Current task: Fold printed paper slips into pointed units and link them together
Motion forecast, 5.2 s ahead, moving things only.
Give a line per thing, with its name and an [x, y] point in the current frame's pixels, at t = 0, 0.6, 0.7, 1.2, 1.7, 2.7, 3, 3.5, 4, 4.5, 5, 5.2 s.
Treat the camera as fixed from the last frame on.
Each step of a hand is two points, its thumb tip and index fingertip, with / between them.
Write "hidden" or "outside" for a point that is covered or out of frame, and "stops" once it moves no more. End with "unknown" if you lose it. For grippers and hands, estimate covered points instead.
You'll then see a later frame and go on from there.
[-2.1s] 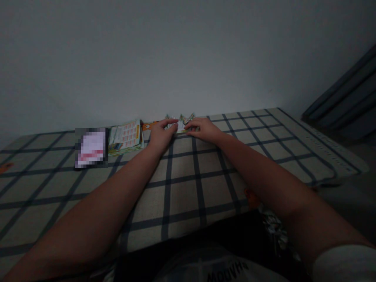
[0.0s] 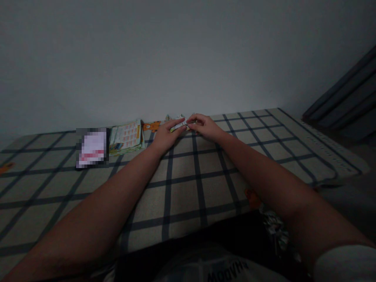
folded printed paper slip: [181, 125] [185, 122] [185, 122] [188, 122] [189, 123] [187, 133] [186, 132] [190, 135] [188, 129] stops
left hand: [186, 127]/[185, 120] [185, 124]/[184, 119] [185, 125]/[184, 120] [186, 125]/[187, 124] [186, 124]/[189, 127] [190, 132]/[186, 132] [188, 131]/[186, 131] [190, 134]/[189, 133] [187, 129]/[185, 129] stops
right hand: [187, 125]/[187, 124] [189, 121]/[188, 123] [189, 122]/[188, 123] [190, 119]/[191, 121] [193, 118]/[196, 119] [188, 125]/[185, 117] [187, 122]/[188, 122] [186, 119]/[192, 125] [185, 128]/[190, 128] [184, 127]/[191, 129] [185, 127]/[191, 129] [186, 128]/[188, 126]

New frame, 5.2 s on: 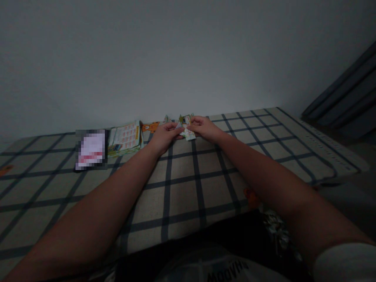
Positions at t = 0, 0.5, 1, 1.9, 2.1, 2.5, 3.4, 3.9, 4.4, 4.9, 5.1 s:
folded printed paper slip: [187, 129] [186, 130] [185, 127] [184, 128] [183, 127] [180, 124] [181, 124] [181, 125] [181, 122] [177, 123] [176, 125]
left hand: [186, 129]/[182, 129] [182, 123]/[182, 126] [187, 128]/[182, 128] [186, 129]/[178, 136] unknown
right hand: [184, 129]/[187, 126] [186, 128]/[187, 125] [183, 128]/[189, 130] [184, 130]/[188, 135] [184, 128]/[188, 135] [184, 127]/[191, 134] [186, 121]/[188, 128] [188, 123]/[191, 128] [187, 121]/[191, 128] [185, 126]/[183, 123] [187, 126]/[184, 125]

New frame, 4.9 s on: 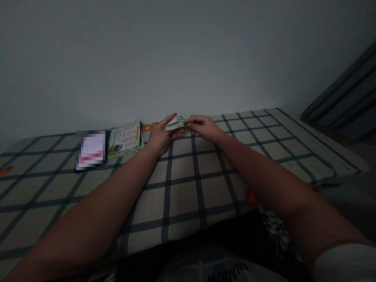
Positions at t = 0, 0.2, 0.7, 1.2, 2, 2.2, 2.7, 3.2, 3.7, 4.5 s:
folded printed paper slip: [177, 124] [176, 125] [181, 130] [181, 131] [183, 131] [183, 131] [183, 131] [184, 129] [184, 129] [185, 133]
left hand: [180, 125]/[176, 114] [170, 114]/[175, 114] [183, 128]/[180, 117] [184, 128]/[180, 117] [185, 132]/[181, 119] [185, 130]/[181, 118] [186, 132]/[181, 119] [187, 132]/[183, 120] [189, 134]/[186, 121] [188, 135]/[186, 130]
right hand: [185, 127]/[183, 124] [187, 127]/[184, 125] [190, 130]/[186, 129] [187, 136]/[182, 133] [187, 138]/[183, 136] [187, 136]/[184, 133] [187, 137]/[187, 136] [187, 133]/[188, 134] [187, 132]/[188, 133] [188, 126]/[195, 130]

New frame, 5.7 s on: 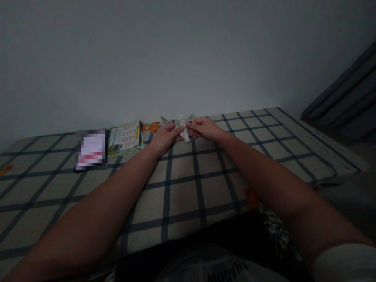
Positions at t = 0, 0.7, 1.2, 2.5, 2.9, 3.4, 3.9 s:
left hand: [187, 128]/[185, 128] [186, 127]/[181, 129] [186, 126]/[181, 127] [180, 120]/[177, 126] [181, 121]/[179, 128] [180, 119]/[181, 127] [183, 123]/[183, 131]
right hand: [184, 124]/[189, 130] [184, 132]/[189, 132] stops

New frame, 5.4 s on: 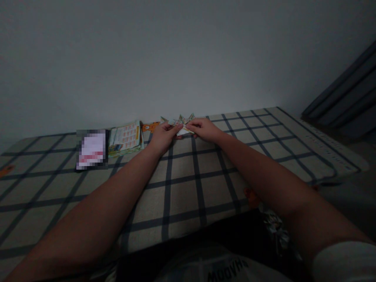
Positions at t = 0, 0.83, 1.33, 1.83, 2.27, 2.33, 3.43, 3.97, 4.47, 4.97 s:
left hand: [186, 125]/[182, 129] [180, 121]/[179, 127] [176, 118]/[177, 123] [186, 127]/[180, 127] [186, 128]/[180, 127] [186, 128]/[179, 127] [186, 127]/[179, 126] [186, 128]/[180, 128] [185, 125]/[181, 128] [181, 123]/[181, 127]

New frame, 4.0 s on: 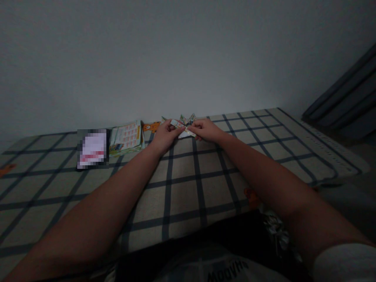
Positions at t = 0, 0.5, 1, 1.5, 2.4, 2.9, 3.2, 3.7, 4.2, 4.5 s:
right hand: [187, 129]/[193, 134] [188, 130]/[195, 135] [188, 131]/[195, 135] [188, 130]/[196, 134] [188, 131]/[192, 134] [188, 129]/[192, 132] [189, 127]/[191, 128] [189, 126]/[192, 125] stops

